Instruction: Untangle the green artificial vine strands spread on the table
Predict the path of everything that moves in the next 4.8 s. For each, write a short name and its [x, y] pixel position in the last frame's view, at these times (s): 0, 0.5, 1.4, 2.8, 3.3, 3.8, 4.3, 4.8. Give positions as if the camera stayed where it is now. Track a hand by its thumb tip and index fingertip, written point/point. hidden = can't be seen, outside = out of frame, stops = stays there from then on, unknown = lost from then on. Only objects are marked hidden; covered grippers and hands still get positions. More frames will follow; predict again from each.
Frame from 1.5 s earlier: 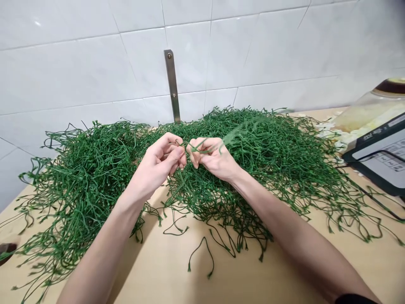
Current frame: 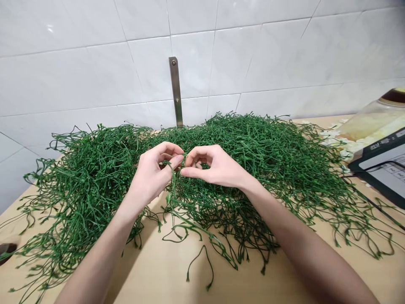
green artificial vine strand: [175, 179] [175, 172] [183, 174] [184, 186] [197, 154] [183, 154] [185, 189] [183, 142]
left hand: [184, 158]/[183, 157] [188, 160]/[185, 157] [180, 166]/[186, 170] [184, 161]/[179, 174] [184, 158]/[180, 172] [191, 164]/[185, 177] [193, 165]/[181, 179] [185, 151]/[179, 162]
right hand: [181, 174]/[185, 170] [185, 167]/[189, 170] [190, 167]/[190, 174] [186, 165]/[179, 169] [185, 160]/[178, 166] [187, 167]/[182, 174] [187, 164]/[187, 174] [190, 162]/[185, 165]

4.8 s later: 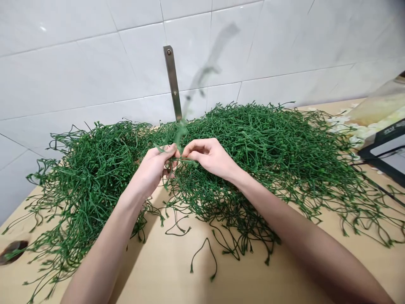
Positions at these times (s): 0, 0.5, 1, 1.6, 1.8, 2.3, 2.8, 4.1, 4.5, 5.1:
green artificial vine strand: [180, 135] [194, 168] [174, 163] [183, 159] [182, 160] [180, 161] [185, 163] [189, 167] [183, 163] [181, 162]
left hand: [183, 144]/[177, 157] [186, 150]/[181, 153] [185, 151]/[181, 150] [190, 160]/[183, 150] [188, 157]/[181, 149] [190, 155]/[185, 153] [181, 157]/[188, 159] [187, 161]/[190, 168] [182, 153]/[184, 156] [182, 156]/[186, 154]
right hand: [189, 156]/[184, 159] [182, 170]/[183, 167] [175, 168]/[173, 164] [184, 154]/[185, 152] [185, 153]/[186, 150] [184, 159]/[185, 156] [190, 160]/[197, 165] [193, 160]/[200, 168] [195, 157]/[190, 160] [192, 156]/[184, 152]

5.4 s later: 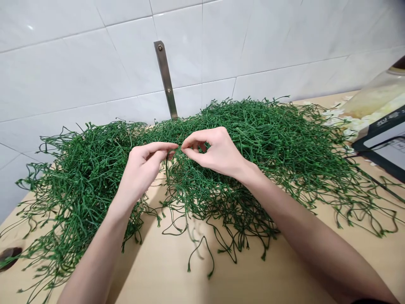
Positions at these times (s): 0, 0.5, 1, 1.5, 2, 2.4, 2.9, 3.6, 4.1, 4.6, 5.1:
green artificial vine strand: [177, 160] [178, 165] [184, 165] [182, 166] [180, 166] [177, 165] [179, 164] [183, 164] [188, 164] [186, 162] [189, 162]
left hand: [169, 150]/[180, 149] [177, 157]/[173, 153] [178, 160]/[181, 158] [177, 159]/[181, 165] [175, 157]/[181, 164] [175, 156]/[177, 160] [178, 157]/[178, 162] [175, 157]/[181, 164] [174, 161]/[187, 161] [174, 159]/[189, 157] [174, 158]/[188, 154]
right hand: [187, 151]/[181, 155] [189, 147]/[186, 149] [187, 161]/[196, 167] [185, 158]/[192, 172] [191, 158]/[183, 167] [179, 162]/[180, 163] [180, 165]/[180, 158] [183, 161]/[184, 164] [187, 160]/[193, 163] [183, 153]/[189, 167] [189, 156]/[194, 172]

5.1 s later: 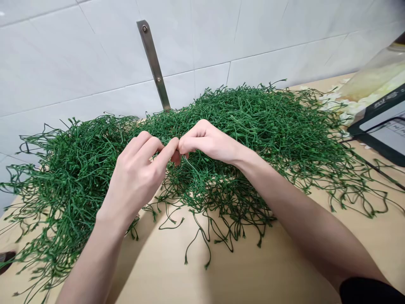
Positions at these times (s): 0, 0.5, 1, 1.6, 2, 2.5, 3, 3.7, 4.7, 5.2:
green artificial vine strand: [180, 155] [173, 158] [169, 161] [167, 155] [159, 153] [165, 154] [170, 154] [114, 131] hidden hidden
left hand: [163, 152]/[179, 146] [157, 161]/[170, 165] [151, 166]/[165, 173] [159, 150]/[169, 149] [164, 148]/[167, 148] [166, 150]/[171, 149] [166, 148]/[173, 150] [117, 118]/[106, 114] [160, 179]/[171, 175] [166, 166]/[176, 158]
right hand: [179, 149]/[185, 165] [177, 158]/[187, 167] [176, 163]/[185, 172] [184, 141]/[178, 144] [169, 147]/[166, 156] [174, 149]/[177, 161] [174, 148]/[180, 158] [173, 146]/[164, 141] unknown

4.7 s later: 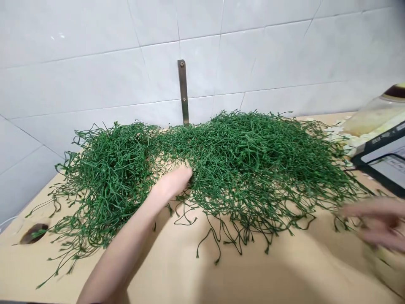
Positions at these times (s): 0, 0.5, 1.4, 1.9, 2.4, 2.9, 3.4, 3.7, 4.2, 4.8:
tangled bunch of green vines: hidden hidden hidden hidden hidden hidden hidden [154, 202] [158, 185] [209, 149]
left hand: [180, 179]/[188, 177] [190, 167]/[198, 162] [184, 150]/[191, 142] [149, 173]/[152, 162] unknown

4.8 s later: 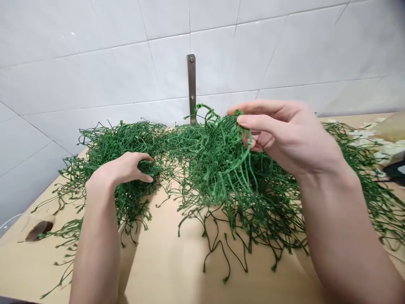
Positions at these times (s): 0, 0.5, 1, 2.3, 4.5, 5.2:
tangled bunch of green vines: [223, 156] [204, 149] hidden [165, 122] [231, 159] [238, 168]
left hand: [153, 177]/[152, 160] [196, 153]/[178, 117] unknown
right hand: [233, 122]/[226, 117] [215, 120]/[213, 119] [230, 133]/[227, 118] [197, 149]/[207, 162] [226, 125]/[226, 110] [208, 140]/[204, 138]

